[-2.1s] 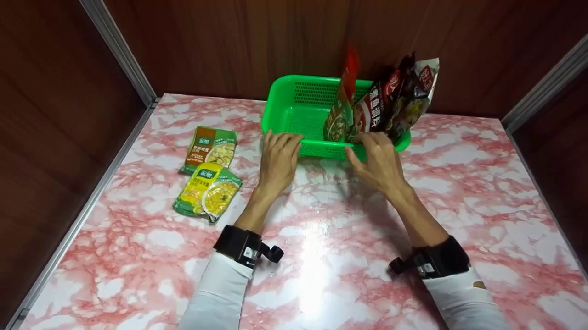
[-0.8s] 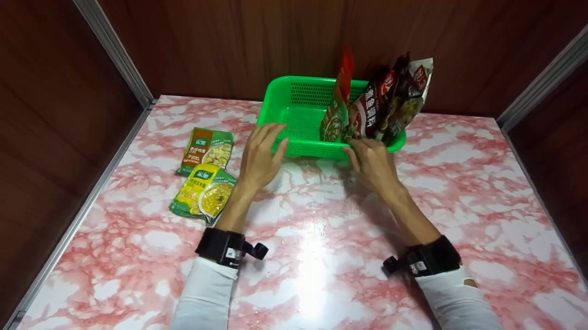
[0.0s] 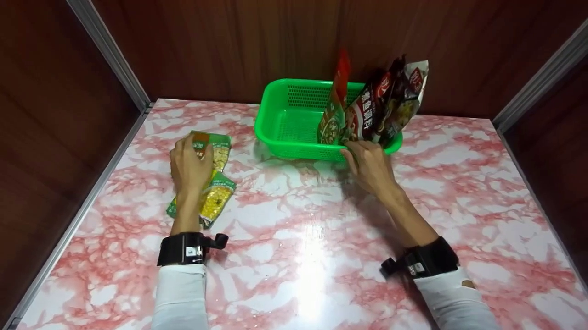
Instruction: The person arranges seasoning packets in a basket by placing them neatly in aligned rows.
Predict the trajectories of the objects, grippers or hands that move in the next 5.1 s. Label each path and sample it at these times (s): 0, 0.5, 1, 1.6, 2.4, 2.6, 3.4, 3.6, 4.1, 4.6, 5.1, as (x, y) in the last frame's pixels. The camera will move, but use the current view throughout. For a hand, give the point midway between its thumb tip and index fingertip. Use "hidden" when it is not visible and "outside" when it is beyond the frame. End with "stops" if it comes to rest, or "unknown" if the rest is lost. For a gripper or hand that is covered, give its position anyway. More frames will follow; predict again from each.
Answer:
brown and green mushroom soup packet: (211, 152) (208, 153) (212, 154) (215, 154) (209, 135) (212, 125) (285, 133) (298, 142) (313, 149) (324, 162) (325, 166)
left hand: (207, 137) (205, 148) (206, 147) (202, 146) (201, 127) (202, 117) (271, 118) (285, 124) (298, 132) (313, 144) (316, 149)
right hand: (347, 145) (347, 144) (346, 144) (346, 144) (347, 145) (347, 145) (347, 144) (347, 143) (356, 129) (347, 145) (351, 162)

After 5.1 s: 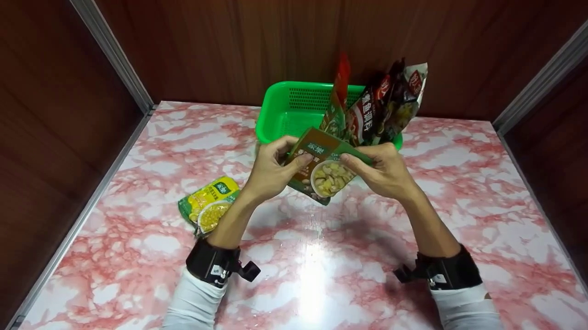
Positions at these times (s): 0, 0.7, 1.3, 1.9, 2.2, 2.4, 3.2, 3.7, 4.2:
brown and green mushroom soup packet: (324, 166) (329, 165) (348, 147) (348, 146) (347, 146) (348, 141) (341, 108) (326, 105) (317, 117)
left hand: (316, 150) (316, 150) (297, 140) (291, 142) stops
right hand: (350, 163) (359, 162) (376, 145) (376, 145) (377, 145) (378, 142) (369, 115) (339, 100) (326, 113)

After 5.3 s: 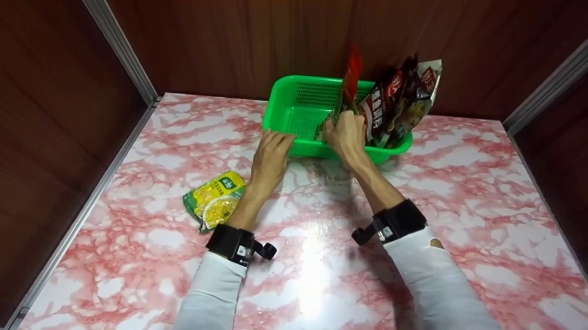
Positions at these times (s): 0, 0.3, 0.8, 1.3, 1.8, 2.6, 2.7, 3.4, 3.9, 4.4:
left hand: (298, 137) (298, 137) (298, 137) (299, 137) (298, 137) (299, 137) (301, 138) (265, 157) (235, 177) (233, 183)
right hand: (337, 122) (340, 122) (342, 120) (351, 119) (362, 135) (358, 143) stops

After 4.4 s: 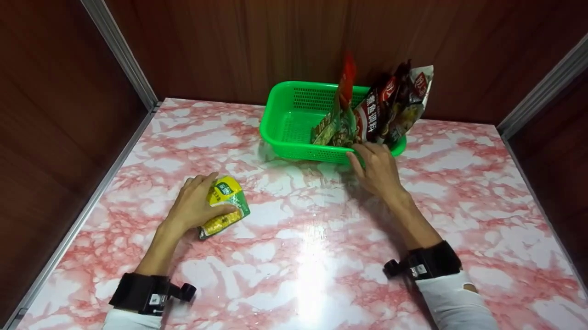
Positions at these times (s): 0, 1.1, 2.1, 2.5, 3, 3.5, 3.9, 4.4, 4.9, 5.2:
yellow and green corn soup packet: (220, 205) (260, 183) (318, 156) (321, 156) (327, 160) (328, 164) (330, 164) (349, 148) (352, 144) (352, 143)
left hand: (231, 186) (257, 160) (306, 131) (308, 132) (315, 136) (318, 139) (317, 139) (299, 137) (296, 143) (295, 141)
right hand: (353, 147) (354, 147) (358, 148) (358, 137) (347, 154) (350, 164) (355, 164) (376, 152) (380, 147) (379, 146)

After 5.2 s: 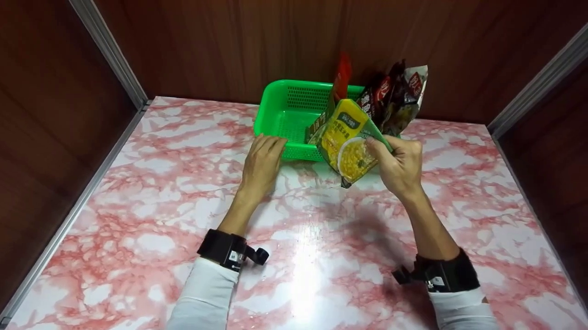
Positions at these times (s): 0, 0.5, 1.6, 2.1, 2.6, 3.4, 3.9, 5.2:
yellow and green corn soup packet: (349, 142) (352, 133) (315, 110) (307, 115) (307, 115) (313, 123) (316, 126) (319, 127)
right hand: (376, 145) (374, 139) (322, 110) (312, 121) (312, 126) (325, 128) (331, 130) (336, 132)

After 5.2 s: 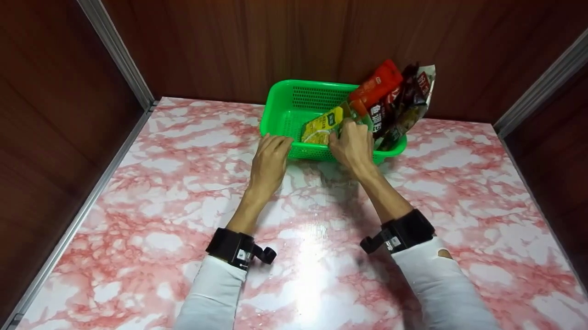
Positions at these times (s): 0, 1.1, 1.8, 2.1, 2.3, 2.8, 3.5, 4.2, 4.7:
brown and green mushroom soup packet: (358, 111) (358, 111) (330, 125) (332, 126) (331, 125) (328, 124) (316, 117) (313, 118) hidden
yellow and green corn soup packet: (324, 126) (308, 121) (302, 120) (301, 121) (300, 120) (301, 120) (305, 113) (303, 113) hidden
red-topped seasoning packet: (374, 88) (374, 88) (374, 88) (374, 88) (374, 88) (374, 88) (374, 88) (361, 95) hidden
left hand: (297, 140) (309, 135) (305, 127) (303, 124) (302, 124) (302, 124) (313, 122) (308, 120) unknown
right hand: (342, 131) (318, 115) (346, 111) (362, 109) (362, 111) (348, 100) (326, 105) (342, 109) unknown

